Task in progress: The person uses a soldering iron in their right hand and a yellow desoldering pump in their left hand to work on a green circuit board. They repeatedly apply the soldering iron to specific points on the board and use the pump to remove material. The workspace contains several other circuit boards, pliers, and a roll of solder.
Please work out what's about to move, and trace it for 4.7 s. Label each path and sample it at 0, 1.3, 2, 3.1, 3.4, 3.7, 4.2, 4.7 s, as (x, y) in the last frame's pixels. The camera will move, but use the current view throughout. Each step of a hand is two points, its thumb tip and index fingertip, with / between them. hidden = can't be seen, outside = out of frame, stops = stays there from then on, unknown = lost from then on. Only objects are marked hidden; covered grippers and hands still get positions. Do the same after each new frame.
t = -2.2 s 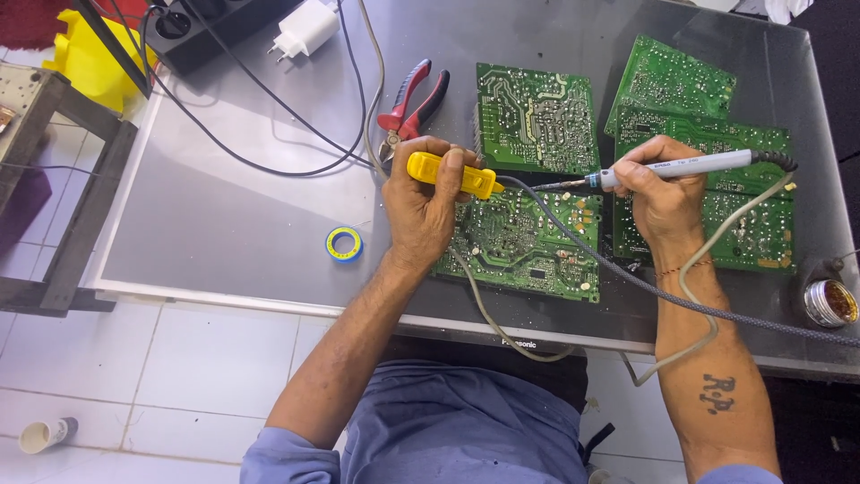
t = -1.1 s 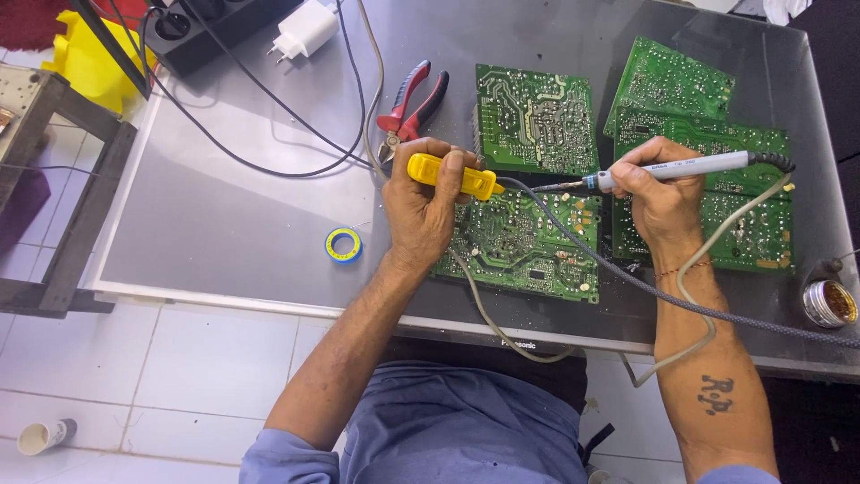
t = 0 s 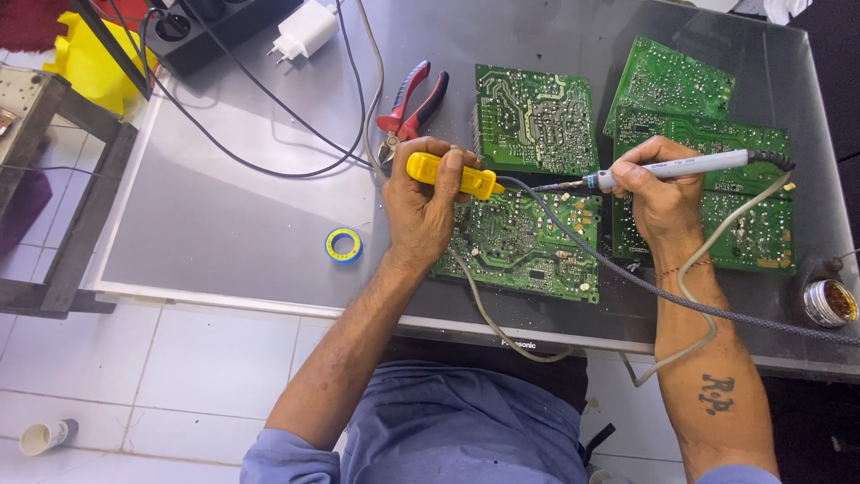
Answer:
yellow desoldering pump: (453, 175) (458, 175) (456, 168) (454, 152) stops
left hand: (453, 159)/(449, 149) (457, 161)/(451, 149) (441, 147)/(439, 138) (439, 129)/(440, 117) (444, 131)/(442, 120) (446, 131)/(442, 121) stops

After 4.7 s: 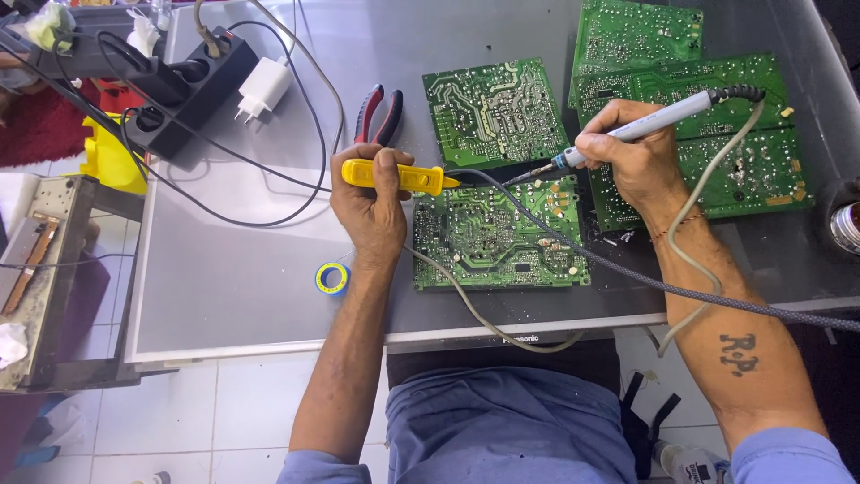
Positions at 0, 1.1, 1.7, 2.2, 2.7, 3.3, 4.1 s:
grey soldering iron: (626, 133) (626, 133) (625, 133) (618, 140) (629, 153) (639, 151) (646, 149)
right hand: (573, 137)/(581, 138) (571, 136)/(581, 137) (573, 137)/(581, 137) (567, 144)/(574, 147) (587, 144)/(593, 148) (599, 146)/(602, 149) (606, 144)/(607, 148)

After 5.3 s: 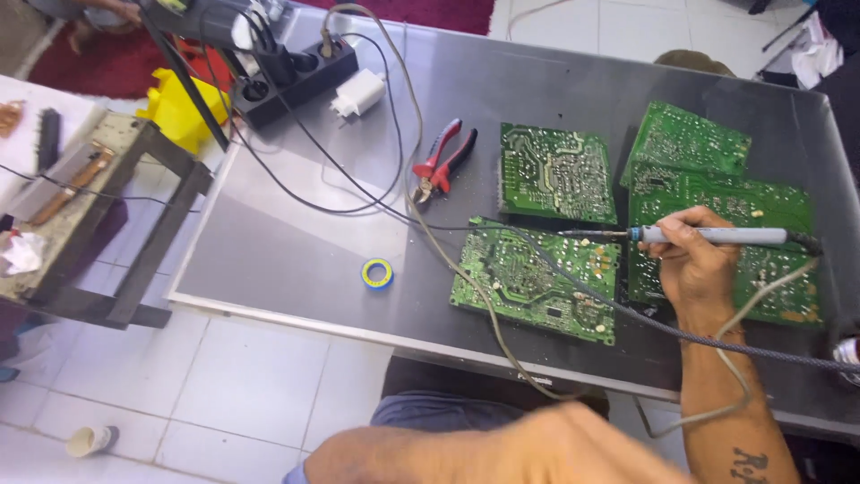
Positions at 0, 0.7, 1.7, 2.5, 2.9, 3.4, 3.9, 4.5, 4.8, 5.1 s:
grey soldering iron: (692, 235) (712, 237) (700, 230) (741, 219) (771, 224) (697, 166) (670, 185) (659, 229) (659, 232) (653, 235)
yellow desoldering pump: hidden (425, 362) (435, 355) (536, 289) (585, 186) (483, 46) (493, 95) (454, 164) (455, 165) (456, 173)
dark braided cable: (591, 290) (591, 290) (591, 290) (591, 290) (578, 194) (506, 94) (512, 134) (469, 211) (469, 207) (470, 217)
left hand: outside (454, 351)/(445, 328) (465, 350)/(453, 324) (571, 289)/(569, 262) (607, 198)/(563, 95) outside (512, 39)/(504, 40) (449, 120)/(393, 110) (450, 123)/(393, 114) (450, 133)/(395, 122)
right hand: (667, 225)/(667, 226) (683, 219)/(687, 228) (673, 220)/(675, 219) (737, 217)/(741, 211) (776, 219)/(785, 215) (675, 162)/(681, 157) (640, 184)/(646, 183) (628, 225)/(635, 222) (629, 227)/(636, 227) (622, 230)/(627, 228)

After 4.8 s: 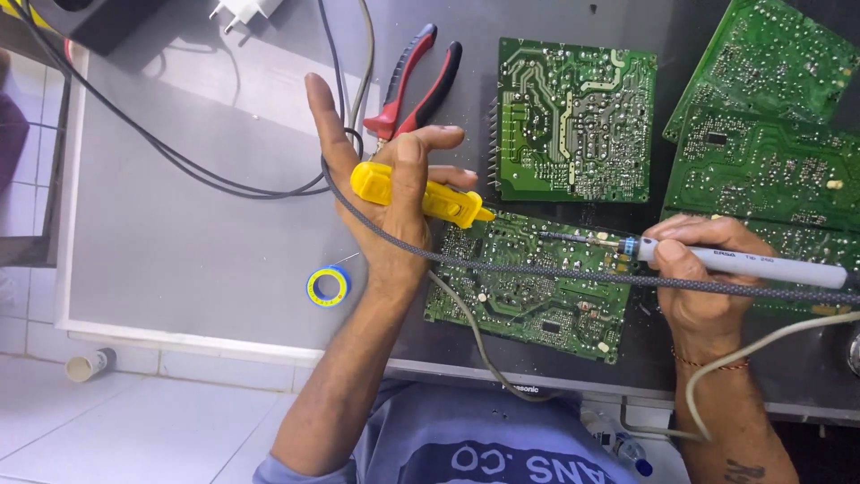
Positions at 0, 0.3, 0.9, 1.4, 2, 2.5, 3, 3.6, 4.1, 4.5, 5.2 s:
grey soldering iron: (705, 258) (695, 261) (690, 256) (690, 257) (684, 264) (687, 263) (684, 261) (683, 262) (698, 262) outside (856, 430)
yellow desoldering pump: (421, 195) (423, 200) (424, 202) (432, 205) (437, 216) (436, 219) (431, 220) (425, 219) (437, 220) (458, 229) (599, 394)
dark braided cable: (443, 258) (445, 278) (445, 296) (451, 296) (455, 309) (453, 307) (455, 302) (450, 303) (458, 294) (477, 297) (627, 321)
left hand: (407, 140)/(310, 87) (409, 146)/(316, 96) (412, 153)/(323, 103) (422, 160)/(339, 106) (435, 176)/(367, 119) (432, 184)/(368, 122) (433, 182)/(374, 123) (422, 182)/(362, 123) (433, 180)/(378, 125) (455, 190)/(397, 122) (625, 396)/(633, 377)
right hand: (664, 242)/(674, 242) (654, 244)/(661, 241) (648, 242)/(656, 238) (648, 243)/(657, 239) (640, 248)/(650, 243) (644, 248)/(654, 244) (643, 247)/(654, 243) (646, 244)/(656, 243) (662, 245)/(670, 243) outside (857, 424)/(845, 427)

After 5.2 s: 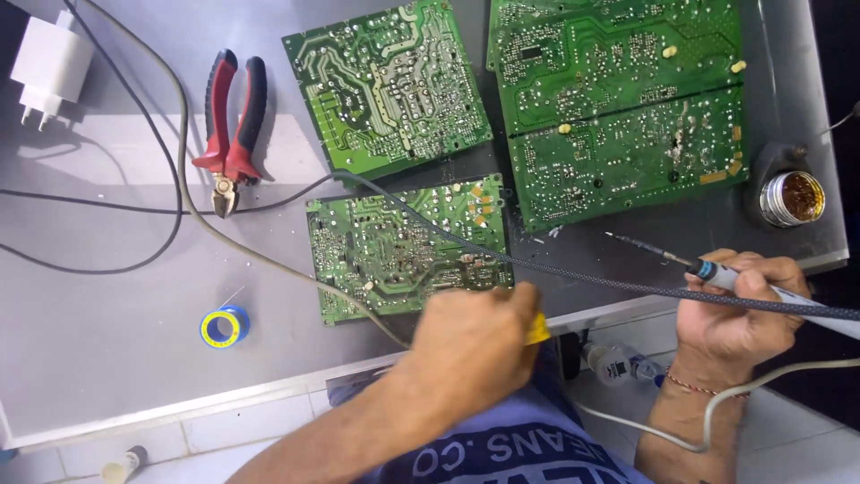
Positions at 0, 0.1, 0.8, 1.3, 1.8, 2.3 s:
grey soldering iron: (750, 285) (751, 287) (768, 297) (774, 298) (774, 303) (792, 309)
yellow desoldering pump: (490, 339) (493, 343) (502, 268) (461, 272) (469, 281) (520, 265)
left hand: (513, 332)/(518, 312) (533, 325)/(538, 310) (557, 250)/(563, 275) (527, 253)/(530, 270) (539, 254)/(556, 228) (578, 253)/(582, 252)
right hand: (746, 279)/(743, 286) (747, 282)/(744, 288) (774, 293)/(762, 301) (782, 300)/(777, 303) (774, 300)/(767, 301) (794, 307)/(784, 304)

